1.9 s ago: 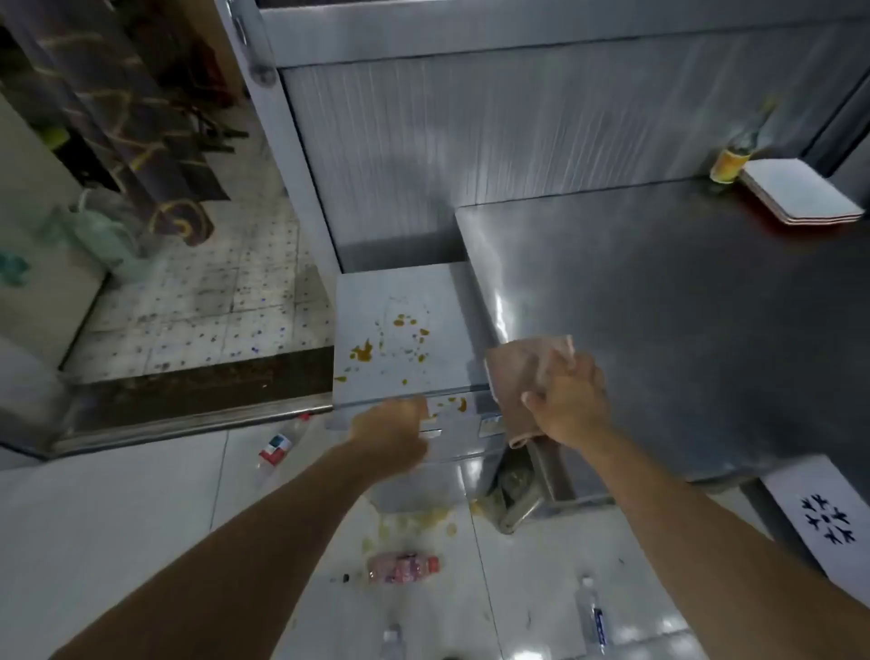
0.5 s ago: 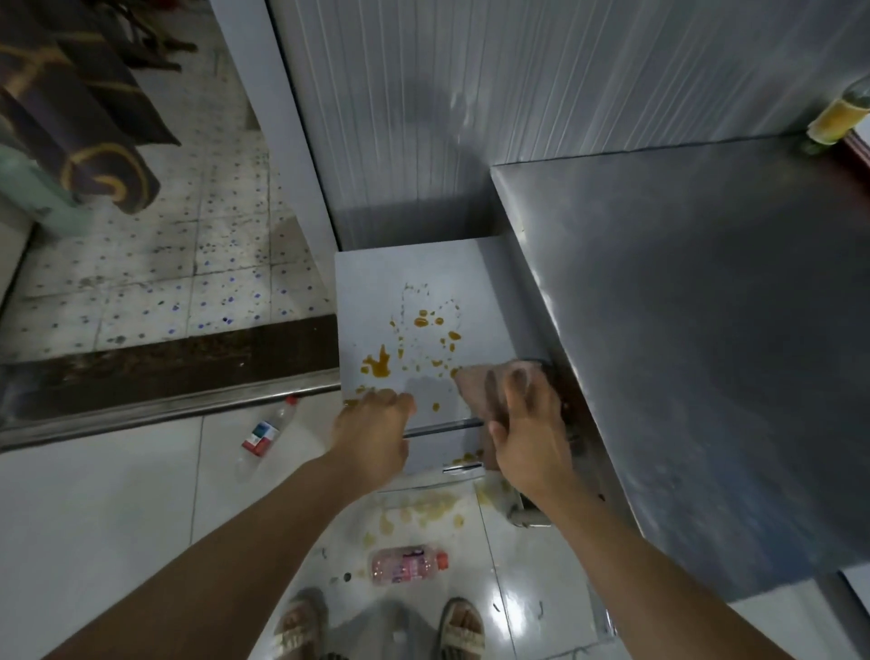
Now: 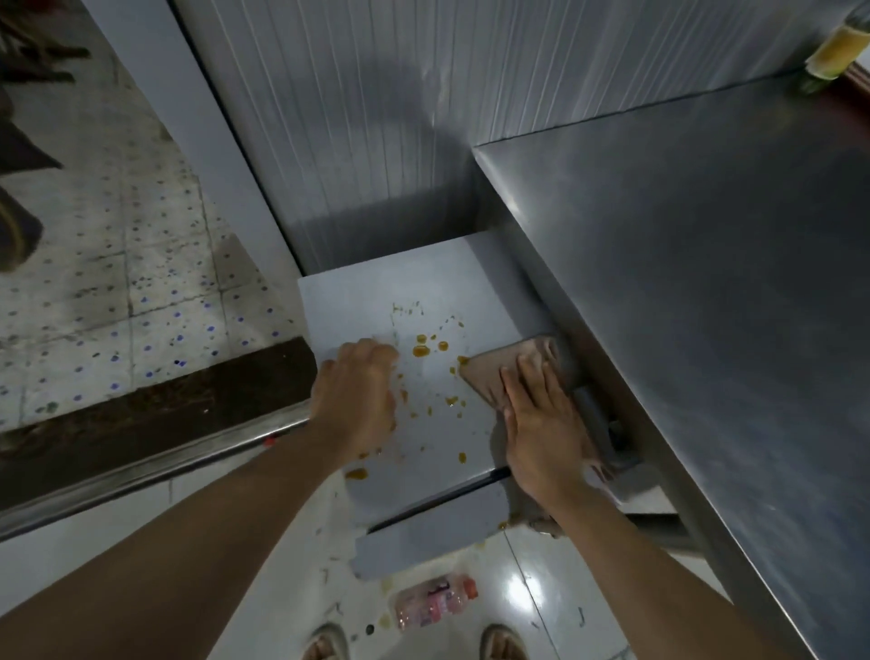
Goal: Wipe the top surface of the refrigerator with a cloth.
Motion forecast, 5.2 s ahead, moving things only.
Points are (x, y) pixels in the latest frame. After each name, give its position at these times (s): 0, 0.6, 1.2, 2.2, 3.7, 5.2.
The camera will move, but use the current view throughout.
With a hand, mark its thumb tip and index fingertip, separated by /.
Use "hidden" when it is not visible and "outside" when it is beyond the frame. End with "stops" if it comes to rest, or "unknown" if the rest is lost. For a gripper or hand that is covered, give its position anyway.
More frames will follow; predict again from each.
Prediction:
brown cleaning cloth: (527, 388) (498, 310) (450, 265) (344, 325) (515, 358) (372, 384)
left hand: (382, 385)/(393, 344) (360, 312)/(361, 279) (351, 330)/(357, 290) (273, 382)/(280, 345) (357, 401)/(376, 351) (277, 411)/(293, 360)
right hand: (509, 410)/(507, 365) (481, 324)/(486, 279) (423, 270)/(423, 237) (315, 356)/(298, 339) (485, 348)/(499, 307) (312, 380)/(329, 329)

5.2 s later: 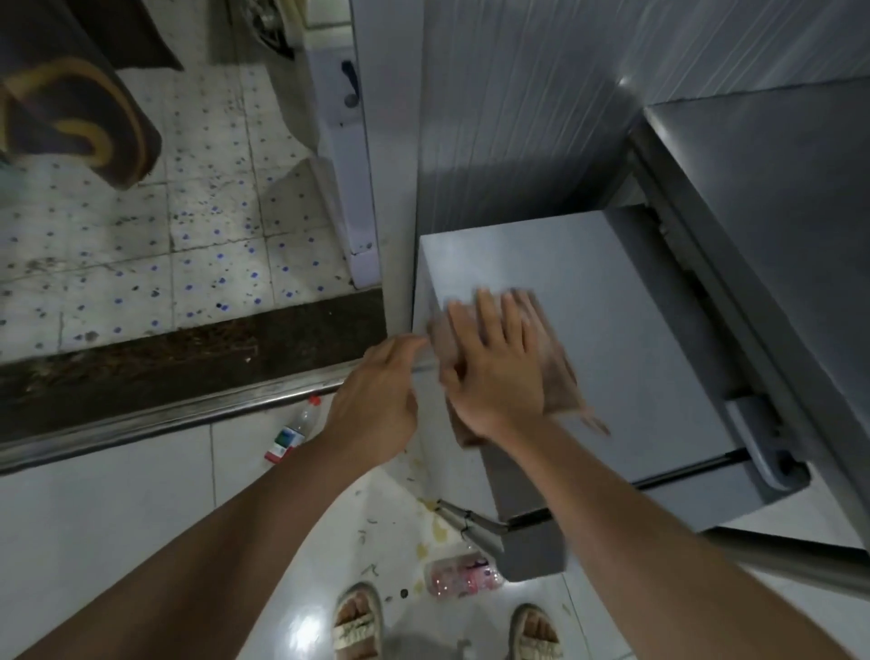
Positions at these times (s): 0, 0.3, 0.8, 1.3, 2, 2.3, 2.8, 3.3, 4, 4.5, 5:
brown cleaning cloth: (510, 365) (519, 411) (693, 457) (682, 492) (660, 439) (647, 435) (641, 437) (637, 435) (620, 443) (580, 456) (628, 471)
small silver refrigerator: (585, 374) (585, 374) (585, 374) (585, 374) (585, 374) (585, 374) (585, 374) (585, 374) (580, 377) (549, 392) (522, 392)
left hand: (408, 383)/(428, 328) (410, 400)/(425, 341) (499, 454)/(526, 403) (494, 471)/(525, 412) (491, 369)/(501, 317) (480, 310)/(476, 261) (491, 287)/(475, 241) (496, 276)/(473, 229) (499, 272)/(451, 217) (477, 276)/(433, 230) (530, 365)/(524, 300)
right hand: (443, 352)/(461, 297) (463, 445)/(470, 371) (676, 463)/(673, 413) (661, 512)/(664, 463) (614, 419)/(610, 373) (598, 441)/(596, 396) (565, 509)/(602, 417) (539, 590)/(558, 435) (521, 574)/(554, 458) (491, 594)/(526, 475) (633, 521)/(624, 478)

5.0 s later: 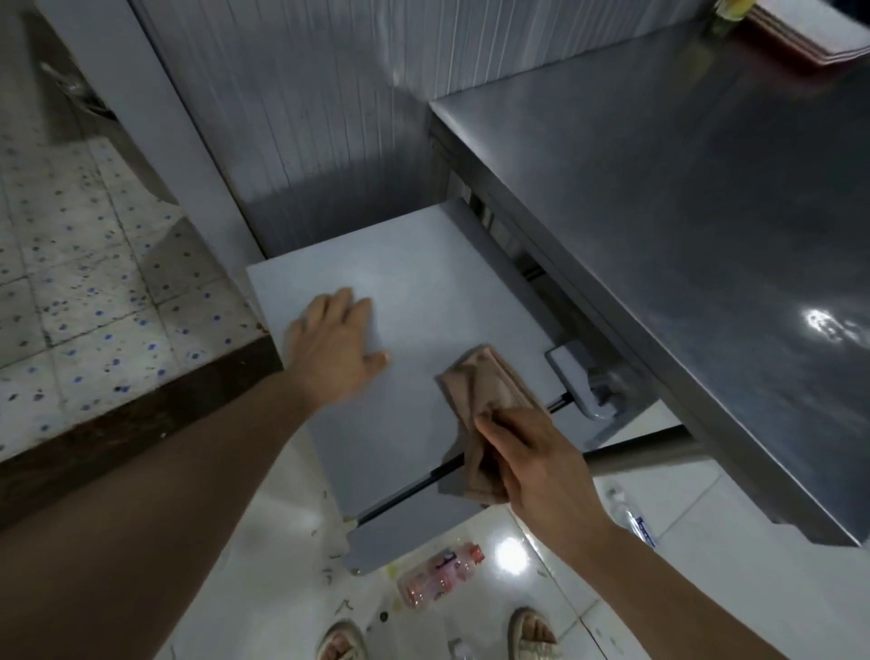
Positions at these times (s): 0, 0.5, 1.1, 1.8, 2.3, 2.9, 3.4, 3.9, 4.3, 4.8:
brown cleaning cloth: (487, 415) (494, 408) (560, 362) (497, 289) (476, 274) (498, 297) (546, 349) (534, 422) (564, 391) (520, 440)
left hand: (388, 349)/(370, 293) (409, 356)/(392, 300) (426, 328)/(420, 282) (397, 285)/(383, 246) (386, 277)/(373, 250) (384, 287)/(373, 247) (394, 356)/(389, 311) (397, 376)/(392, 329) (398, 378)/(394, 330) (385, 458)/(381, 399)
right hand: (501, 457)/(483, 422) (471, 437)/(462, 396) (542, 402)/(544, 351) (470, 300)/(475, 259) (442, 285)/(445, 250) (461, 319)/(485, 291) (515, 359)/(543, 329) (512, 461)/(523, 422) (542, 410)/(554, 365) (489, 471)/(496, 417)

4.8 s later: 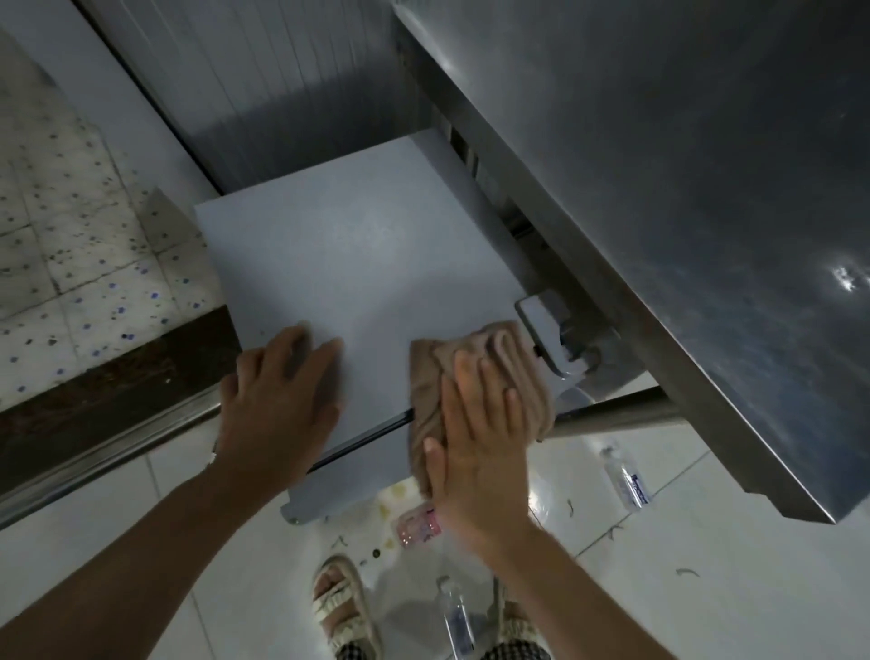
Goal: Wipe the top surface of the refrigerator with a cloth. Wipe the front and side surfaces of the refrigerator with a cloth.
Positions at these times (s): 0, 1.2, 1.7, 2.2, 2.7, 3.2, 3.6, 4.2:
brown cleaning cloth: (476, 395) (302, 356) (276, 295) (311, 198) (383, 239) (432, 251) (498, 398) (457, 423)
left hand: (335, 409)/(332, 348) (189, 369)/(188, 321) (175, 327)/(172, 276) (237, 292)/(224, 243) (260, 322)/(246, 261) (335, 427)/(329, 385) (353, 476)/(337, 424) (318, 525)/(308, 477)
right hand: (438, 425)/(455, 370) (227, 361)/(217, 313) (225, 325)/(211, 267) (278, 199)/(271, 157) (343, 252)/(348, 196) (405, 253)/(409, 204) (475, 427)/(462, 372) (437, 439)/(430, 409)

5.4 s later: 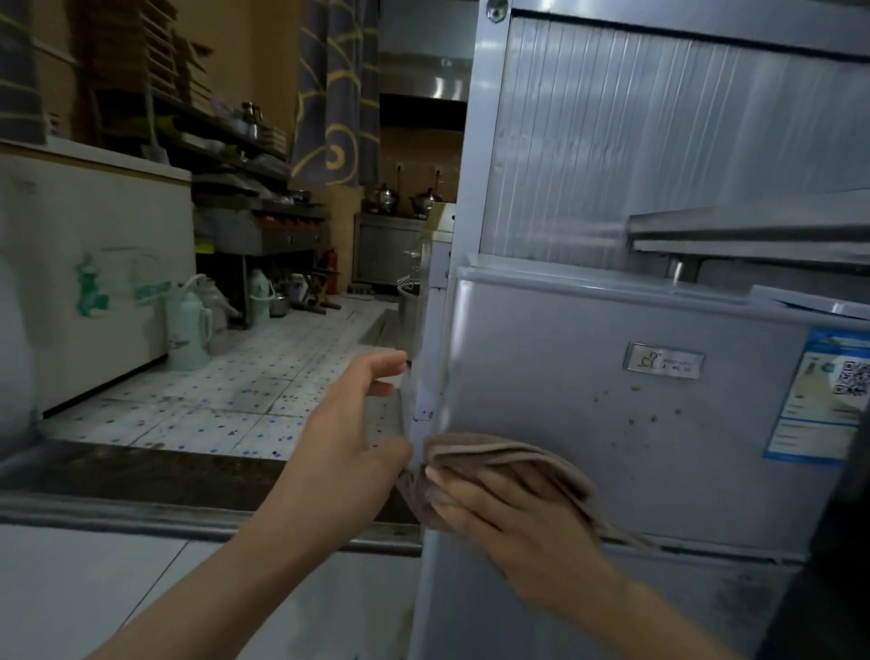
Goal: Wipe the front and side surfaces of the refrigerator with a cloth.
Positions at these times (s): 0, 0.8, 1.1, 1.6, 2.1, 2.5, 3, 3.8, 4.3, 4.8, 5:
brown cleaning cloth: (506, 474) (834, 387) (725, 377) (793, 476) (738, 432) (728, 443) (676, 450) (592, 505) (536, 487) (675, 543) (723, 553)
left hand: (409, 431)/(423, 358) (525, 358)/(540, 280) (543, 346)/(552, 279) (538, 395)/(541, 306) (501, 459)/(521, 372) (453, 489)/(487, 410) (433, 540)/(459, 453) (396, 594)/(390, 490) (413, 573)/(410, 478) (482, 528)/(467, 454) (480, 526)/(467, 456)
right hand: (485, 526)/(438, 487) (806, 397)/(836, 337) (648, 388)/(695, 316) (748, 472)/(802, 426) (660, 421)/(722, 363) (674, 451)/(719, 387) (628, 481)/(645, 415) (556, 546)/(525, 496) (516, 531)/(484, 492) (608, 572)/(610, 520) (661, 574)/(673, 515)

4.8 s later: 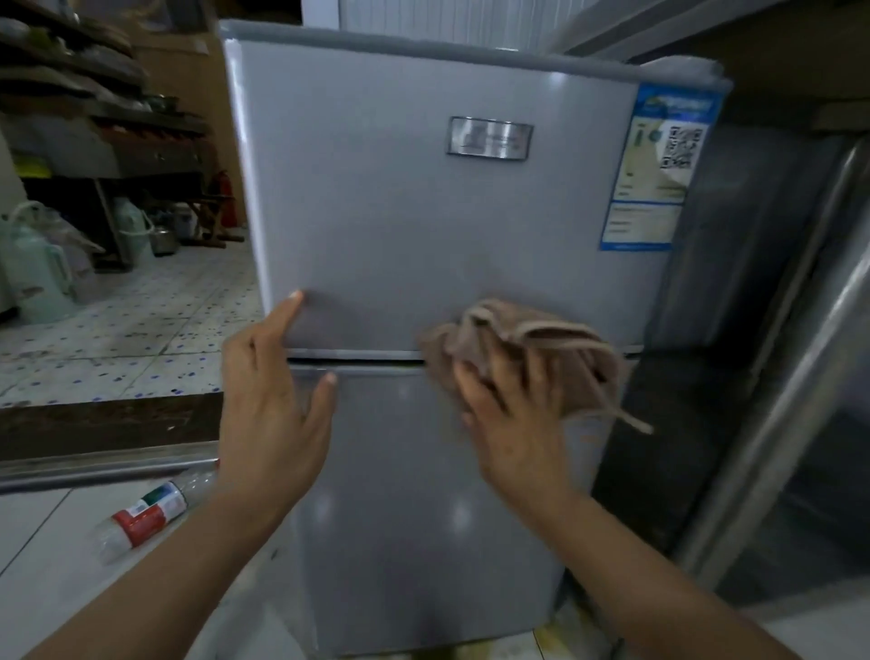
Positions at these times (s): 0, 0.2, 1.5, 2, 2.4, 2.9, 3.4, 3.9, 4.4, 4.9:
brown cleaning cloth: (527, 357) (571, 360) (506, 445) (427, 423) (403, 434) (415, 383) (462, 396) (428, 433) (352, 499) (349, 521)
left hand: (332, 375)/(297, 294) (330, 374)/(297, 296) (311, 442)/(290, 428) (289, 463)/(286, 429) (283, 492)/(283, 445) (293, 490)/(284, 436) (293, 492)/(287, 444) (278, 506)/(283, 452) (217, 560)/(224, 514) (207, 581)/(219, 552)
right hand: (471, 399)/(466, 346) (520, 392)/(528, 334) (475, 471)/(445, 423) (403, 436)/(366, 392) (385, 453)/(332, 422) (390, 385)/(369, 351) (419, 387)/(415, 356) (413, 449)/(342, 432) (304, 537)/(295, 503) (323, 549)/(280, 514)

